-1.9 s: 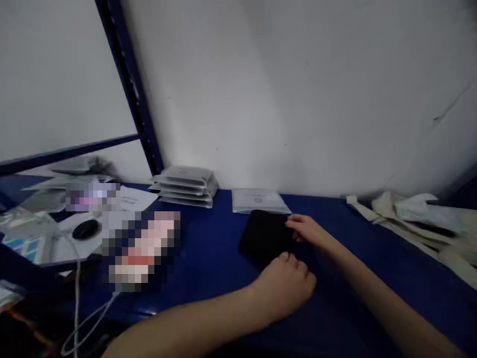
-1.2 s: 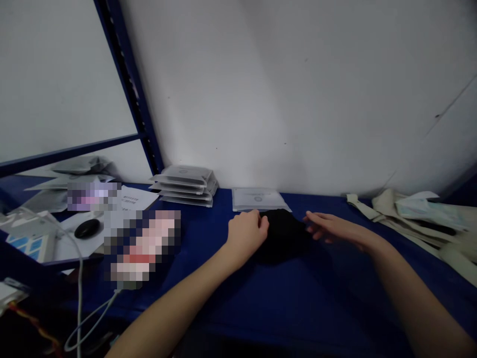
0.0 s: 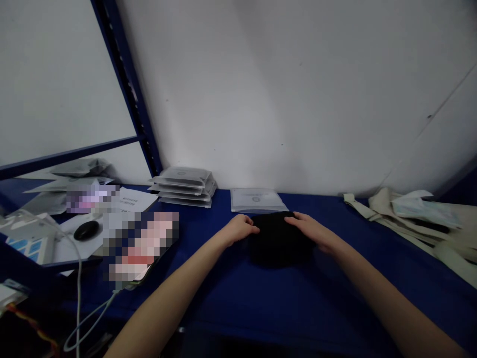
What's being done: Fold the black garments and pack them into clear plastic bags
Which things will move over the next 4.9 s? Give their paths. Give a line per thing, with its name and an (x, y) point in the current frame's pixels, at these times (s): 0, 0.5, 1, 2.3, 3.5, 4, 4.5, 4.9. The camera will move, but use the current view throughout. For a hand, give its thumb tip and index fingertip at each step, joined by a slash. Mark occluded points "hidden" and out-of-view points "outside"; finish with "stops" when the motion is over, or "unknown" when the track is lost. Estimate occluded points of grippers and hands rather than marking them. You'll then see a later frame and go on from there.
black garment: (277, 239) (263, 222) (259, 223) (255, 218) (261, 214) (262, 213) (260, 206) (260, 207)
left hand: (259, 231)/(256, 231) (245, 212)/(245, 209) (240, 216)/(245, 210) (235, 220)/(247, 199) (240, 219)/(249, 207) stops
right hand: (282, 217)/(278, 218) (276, 212)/(274, 203) (258, 234)/(259, 212) (254, 238)/(247, 219) (275, 220)/(273, 206) (261, 225)/(255, 212) (255, 207)/(249, 199) (254, 200)/(247, 191)

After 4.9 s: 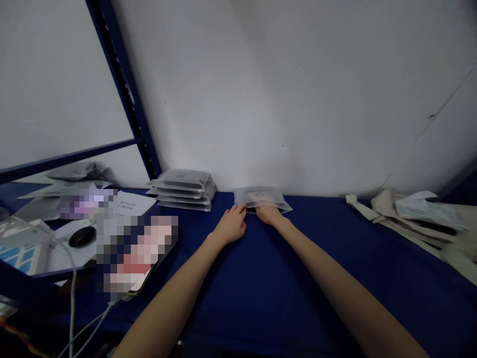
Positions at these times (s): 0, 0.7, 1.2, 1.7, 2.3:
black garment: (261, 210) (261, 210) (261, 210) (265, 214) (272, 214)
left hand: (244, 222)/(250, 213) (244, 222)/(249, 217) (234, 212)/(240, 207) (240, 212)/(239, 217) (249, 220)/(248, 223)
right hand: (255, 203)/(248, 194) (259, 219)/(262, 210) (254, 225)/(262, 213) (241, 225)/(237, 232) (247, 217)/(248, 223)

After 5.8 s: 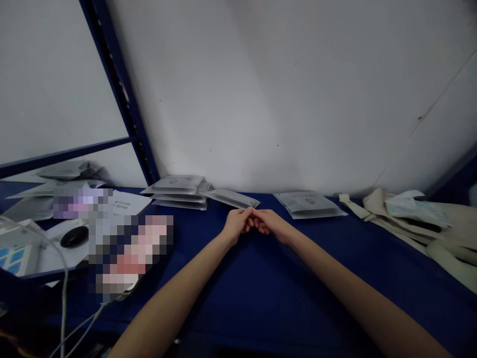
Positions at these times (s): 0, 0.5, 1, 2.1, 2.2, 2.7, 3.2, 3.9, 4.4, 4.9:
clear plastic bag: (232, 198) (233, 199) (237, 198) (246, 198) (247, 197) (246, 196) (247, 196) (253, 200) stops
black garment: hidden hidden hidden (247, 207) (247, 207) (245, 206) (245, 208) (248, 243) (250, 243) (252, 241)
left hand: (252, 208)/(253, 221) (249, 212)/(250, 224) (229, 203)/(232, 207) (235, 213)/(238, 200) (235, 213)/(238, 199) (238, 215)/(240, 199) (235, 215)/(239, 201) (231, 209)/(236, 201) (254, 222)/(256, 214) (242, 216)/(246, 214)
right hand: (249, 208)/(252, 224) (251, 213)/(253, 220) (263, 208)/(268, 212) (264, 213)/(261, 217) (260, 214)/(254, 215) (249, 220)/(248, 211) (253, 217)/(248, 213) (278, 238)/(278, 249) (273, 231)/(280, 241) (273, 239)/(266, 229)

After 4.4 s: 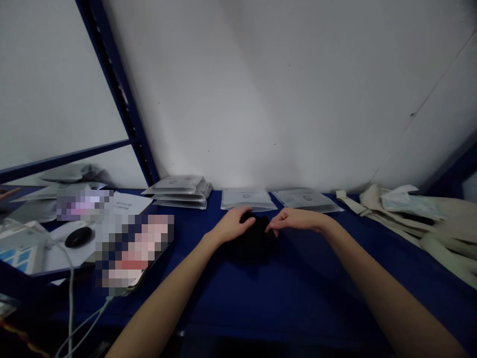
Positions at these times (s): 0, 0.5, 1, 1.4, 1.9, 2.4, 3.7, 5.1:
black garment: (248, 240) (251, 237) (243, 243) (241, 243) (236, 244) (256, 237) (257, 231) (251, 262)
left hand: (252, 219)/(255, 211) (240, 214)/(244, 211) (219, 211)/(218, 215) (224, 208)/(222, 212) (230, 227)/(229, 222) (232, 222)/(228, 217) (222, 204)/(217, 208) (222, 217)/(221, 217)
right hand: (270, 227)/(277, 237) (270, 235)/(264, 226) (281, 236)/(271, 229) (262, 220)/(259, 220) (252, 246)/(247, 246) (307, 228)/(302, 231) (276, 215)/(280, 219) (295, 232)/(313, 247)

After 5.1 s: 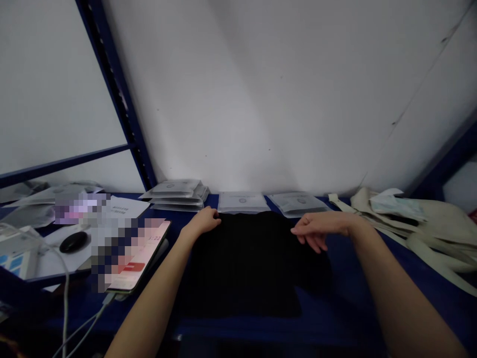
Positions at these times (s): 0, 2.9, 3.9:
black garment: (247, 264) (255, 279) (253, 241)
left hand: (219, 220)/(218, 220) (170, 291)/(177, 286) (204, 221)/(203, 221)
right hand: (288, 233)/(305, 247) (326, 305)/(314, 295) (285, 218)/(288, 223)

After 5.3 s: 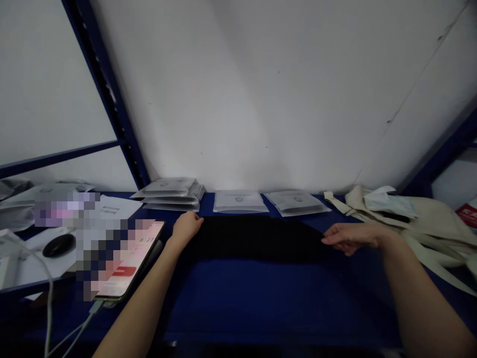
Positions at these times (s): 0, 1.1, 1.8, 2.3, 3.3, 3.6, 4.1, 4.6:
black garment: (252, 240) (250, 239) (243, 235) (231, 236) (231, 236) (231, 234) (237, 229) (240, 233)
left hand: (202, 219)/(200, 224) (203, 219)/(199, 224) (203, 219)/(200, 224) (203, 218)/(199, 223) (204, 227)/(198, 236) (201, 216)/(200, 223) (257, 244)/(259, 241) (270, 262)/(270, 258)

